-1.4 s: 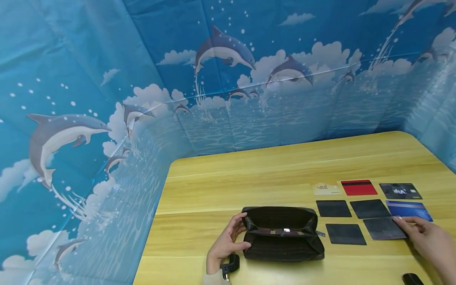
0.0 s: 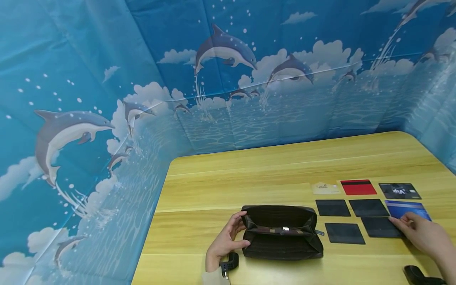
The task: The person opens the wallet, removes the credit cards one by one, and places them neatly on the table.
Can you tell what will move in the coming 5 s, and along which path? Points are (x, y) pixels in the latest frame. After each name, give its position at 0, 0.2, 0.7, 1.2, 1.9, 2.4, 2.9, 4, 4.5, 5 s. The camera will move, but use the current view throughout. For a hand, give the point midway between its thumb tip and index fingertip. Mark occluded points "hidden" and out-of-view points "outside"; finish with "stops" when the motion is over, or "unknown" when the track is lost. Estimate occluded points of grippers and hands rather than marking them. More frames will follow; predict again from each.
right hand: (404, 221) (405, 221) (404, 222) (404, 221) (405, 222) (405, 222) (405, 221) (312, 210) (303, 218) (303, 217)

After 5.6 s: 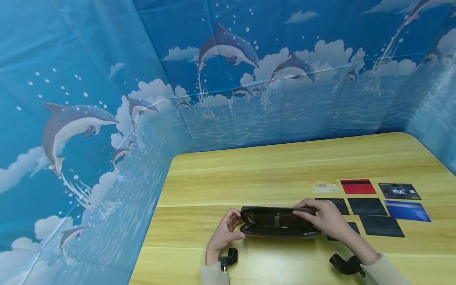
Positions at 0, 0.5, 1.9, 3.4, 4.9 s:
brown zip wallet: (279, 222) (279, 219) (280, 216) (273, 203) hidden
left hand: (250, 224) (250, 218) (260, 218) (249, 202) unknown
right hand: (301, 211) (306, 219) (310, 218) (309, 208) unknown

